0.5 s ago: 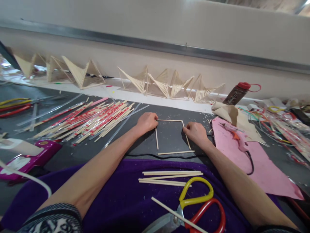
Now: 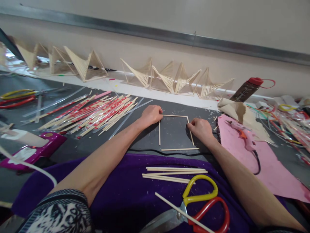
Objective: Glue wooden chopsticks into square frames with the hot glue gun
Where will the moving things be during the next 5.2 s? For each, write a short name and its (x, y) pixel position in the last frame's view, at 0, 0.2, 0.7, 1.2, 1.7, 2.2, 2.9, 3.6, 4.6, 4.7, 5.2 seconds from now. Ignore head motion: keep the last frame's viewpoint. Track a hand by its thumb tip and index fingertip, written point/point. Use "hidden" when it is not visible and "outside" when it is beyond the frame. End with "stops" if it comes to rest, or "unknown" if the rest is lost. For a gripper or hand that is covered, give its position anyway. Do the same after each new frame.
wooden chopstick piece: (160, 132) (160, 132) (159, 132) (160, 132) (160, 131) (160, 128) stops
left hand: (161, 116)/(162, 114) (160, 116)/(158, 118) (160, 123)/(156, 122) (159, 123)/(157, 122) (160, 124)/(156, 122) (158, 122)/(157, 120) (160, 120)/(158, 118) (160, 109)/(161, 108) (162, 112)/(164, 112) (162, 112)/(164, 112) unknown
right hand: (190, 124)/(192, 127) (190, 123)/(192, 127) (189, 126)/(193, 130) (190, 127)/(193, 130) (191, 127)/(193, 130) (191, 126)/(192, 130) (190, 124)/(192, 128) (193, 119)/(193, 122) (189, 115)/(189, 116) stops

